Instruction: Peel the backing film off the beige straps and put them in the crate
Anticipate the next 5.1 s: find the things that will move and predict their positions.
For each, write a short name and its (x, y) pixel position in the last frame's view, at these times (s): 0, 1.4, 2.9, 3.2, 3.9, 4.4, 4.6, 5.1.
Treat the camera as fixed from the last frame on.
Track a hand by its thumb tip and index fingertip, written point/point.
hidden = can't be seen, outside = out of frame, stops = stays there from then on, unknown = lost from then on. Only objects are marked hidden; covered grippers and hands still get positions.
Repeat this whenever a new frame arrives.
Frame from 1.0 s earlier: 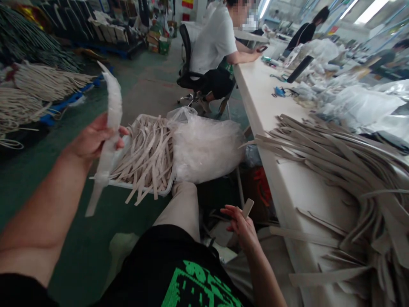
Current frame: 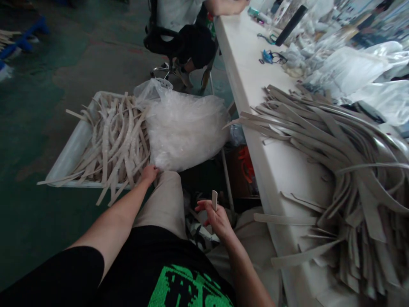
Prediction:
beige strap: (215, 201) (184, 199) (208, 191) (210, 193) (191, 195) (179, 215) (189, 205) (191, 205)
clear plastic film sleeve: hidden (160, 208) (187, 202) (190, 203) (178, 204) (164, 196) (164, 199) (157, 192)
left hand: (160, 170)/(160, 170) (159, 204)/(157, 199) unknown
right hand: (204, 200)/(198, 205) (168, 209)/(161, 210) (192, 194)/(177, 191) (193, 196)/(179, 193) (177, 198)/(172, 201) (165, 222)/(163, 232) (169, 209)/(172, 214) (171, 212)/(172, 223)

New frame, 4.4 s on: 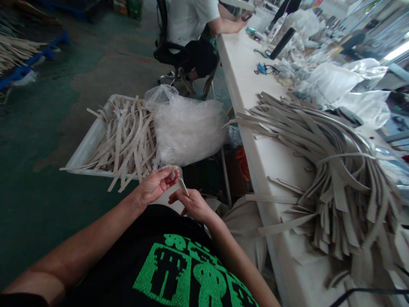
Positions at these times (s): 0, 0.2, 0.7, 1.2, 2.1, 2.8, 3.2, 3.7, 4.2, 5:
beige strap: (183, 188) (192, 180) (193, 180) (180, 181) (177, 184) (172, 188) (159, 176) (164, 180) (176, 182) (170, 178)
clear plastic film sleeve: (171, 173) (172, 174) (167, 168) (169, 169) (165, 172) (158, 181) (134, 173) (125, 173) (149, 174) (161, 175)
left hand: (175, 168)/(173, 170) (177, 173)/(178, 175) (175, 171)/(170, 175) (173, 171)/(171, 173) (172, 176)/(171, 179) (171, 189)/(171, 192) (165, 182)/(170, 185) (164, 179)/(166, 181) (163, 179)/(166, 180) (171, 180)/(171, 181)
right hand: (173, 191)/(170, 202) (176, 181)/(177, 188) (178, 183)/(177, 195) (167, 187)/(168, 202) (164, 191)/(161, 206) (161, 198)/(161, 214) (173, 188)/(172, 177) (181, 186)/(180, 170) (187, 184)/(184, 169) (186, 187)/(181, 175)

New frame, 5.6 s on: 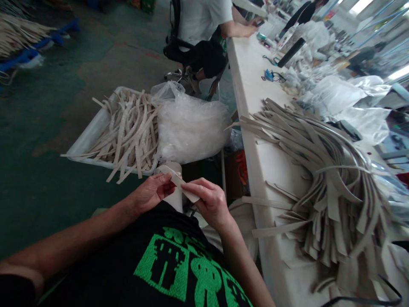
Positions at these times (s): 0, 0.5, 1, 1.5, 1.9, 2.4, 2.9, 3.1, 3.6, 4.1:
beige strap: (184, 187) (182, 198) (152, 227) (172, 220) (183, 178) (150, 203) (96, 124) (123, 122) (126, 130) (126, 130)
clear plastic film sleeve: (171, 175) (170, 189) (148, 225) (165, 221) (165, 194) (139, 203) (96, 119) (125, 121) hidden hidden
left hand: (173, 175)/(173, 177) (151, 168)/(161, 167) (151, 157)/(152, 164) (186, 176)/(188, 171) (184, 181)/(182, 188) (129, 191)/(138, 188) (94, 99)/(99, 85) (123, 104)/(119, 99) (162, 158)/(158, 155) (158, 166)/(152, 170)
right hand: (187, 192)/(177, 187) (204, 197)/(196, 200) (195, 174)/(185, 175) (196, 156)/(184, 158) (208, 157)/(200, 157) (218, 161)/(212, 160) (200, 184)/(198, 182) (195, 187)/(193, 185) (193, 191)/(190, 189) (186, 188)/(182, 188)

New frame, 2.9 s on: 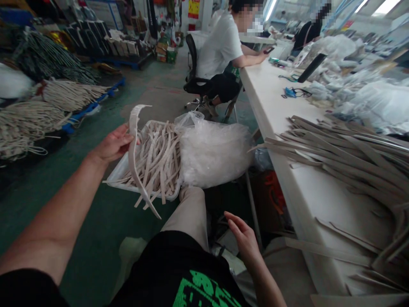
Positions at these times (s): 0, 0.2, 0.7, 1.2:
beige strap: (134, 160) (153, 154) (155, 160) (155, 160)
clear plastic film sleeve: (133, 153) (154, 152) hidden hidden
left hand: (133, 138)/(138, 126) (153, 138)/(150, 134) (185, 182)/(181, 180) (182, 194)/(176, 197)
right hand: (228, 218)/(224, 214) (222, 221)/(219, 217) (220, 224)/(216, 221) (211, 220)/(207, 219)

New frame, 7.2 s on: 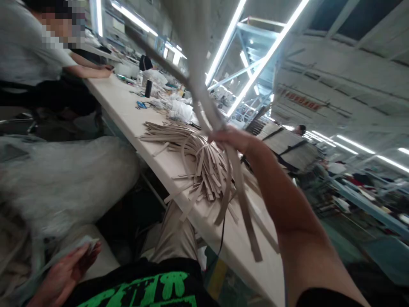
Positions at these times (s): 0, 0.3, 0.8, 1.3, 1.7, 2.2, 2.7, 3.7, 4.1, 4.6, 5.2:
clear plastic film sleeve: (80, 246) (90, 248) (109, 223) (113, 223) (116, 224) (114, 222) (146, 245) (33, 275) (34, 275) stops
bunch of beige straps: (220, 136) (166, 197) (159, 219) (155, 235) (150, 232) (169, 213) (146, 223) (132, 226) stops
left hand: (86, 248)/(92, 245) (104, 248)/(104, 247) (120, 218)/(127, 215) (123, 220)/(125, 223) (130, 224)/(132, 223) (122, 225)/(126, 222) (153, 253)/(151, 258) (88, 235)/(86, 239) (89, 236)/(86, 238) (90, 237)/(86, 240) (91, 238)/(86, 242)
right hand: (211, 137)/(211, 142) (151, 200)/(152, 207) (149, 227)/(154, 235) (152, 247)/(151, 258) (137, 237)/(139, 246) (160, 205)/(161, 211) (125, 223)/(127, 227) (117, 234)/(126, 242) (117, 237)/(127, 243) stops

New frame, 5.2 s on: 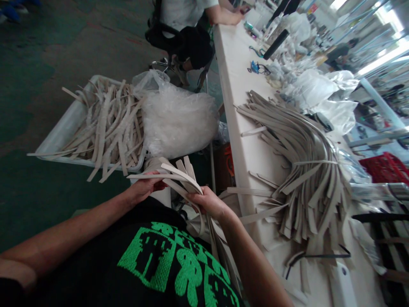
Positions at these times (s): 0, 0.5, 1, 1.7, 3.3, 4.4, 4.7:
clear plastic film sleeve: (139, 177) (137, 178) (142, 178) (136, 182) (144, 182) (136, 186) (133, 187)
bunch of beige straps: (197, 193) (198, 192) (196, 196) (194, 195) (188, 200) (183, 198) (178, 191)
left hand: (169, 177)/(165, 176) (167, 177)/(164, 176) (162, 187)/(159, 182) (162, 188)/(159, 187) (154, 189)/(155, 188) unknown
right hand: (185, 197)/(189, 204) (187, 196)/(192, 201) (186, 201)/(190, 207) (185, 201)/(190, 205) (177, 209)/(183, 215) (177, 208)/(181, 211) (170, 198)/(174, 201)

